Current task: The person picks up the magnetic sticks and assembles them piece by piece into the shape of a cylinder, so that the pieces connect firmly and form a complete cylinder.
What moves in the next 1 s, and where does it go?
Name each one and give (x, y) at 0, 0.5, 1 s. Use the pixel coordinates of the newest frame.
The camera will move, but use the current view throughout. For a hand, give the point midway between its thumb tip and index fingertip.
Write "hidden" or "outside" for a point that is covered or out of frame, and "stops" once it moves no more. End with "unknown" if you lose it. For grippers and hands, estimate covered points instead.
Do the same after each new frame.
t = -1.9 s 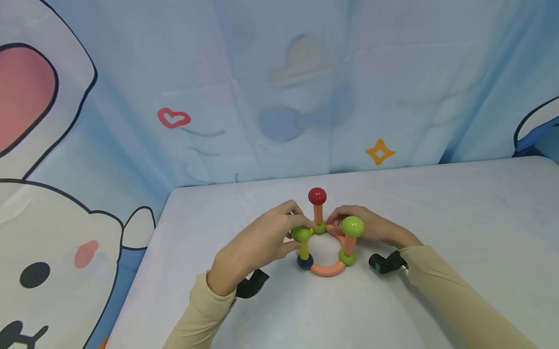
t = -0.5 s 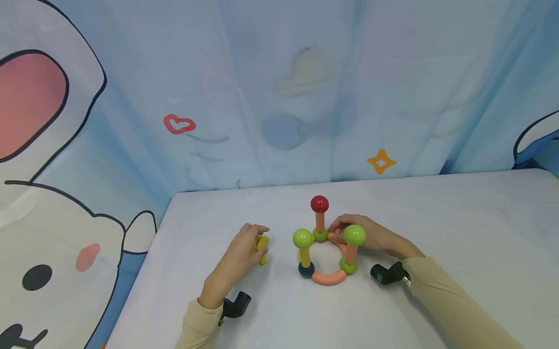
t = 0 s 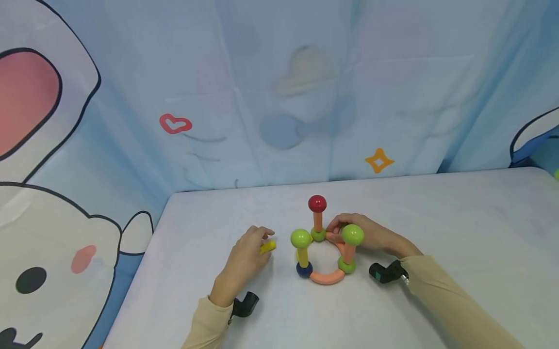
left hand: (288, 243) (290, 258) (291, 243)
right hand: (342, 234) (342, 233) (348, 221)

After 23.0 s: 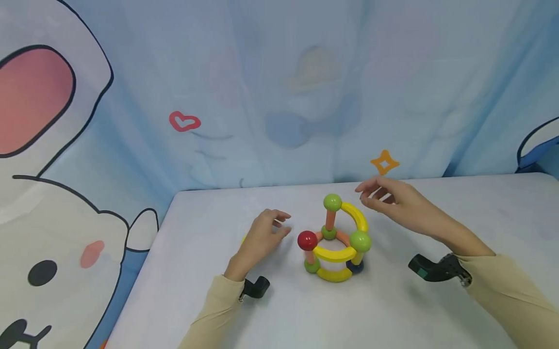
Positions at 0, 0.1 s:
left hand: (304, 223) (291, 222)

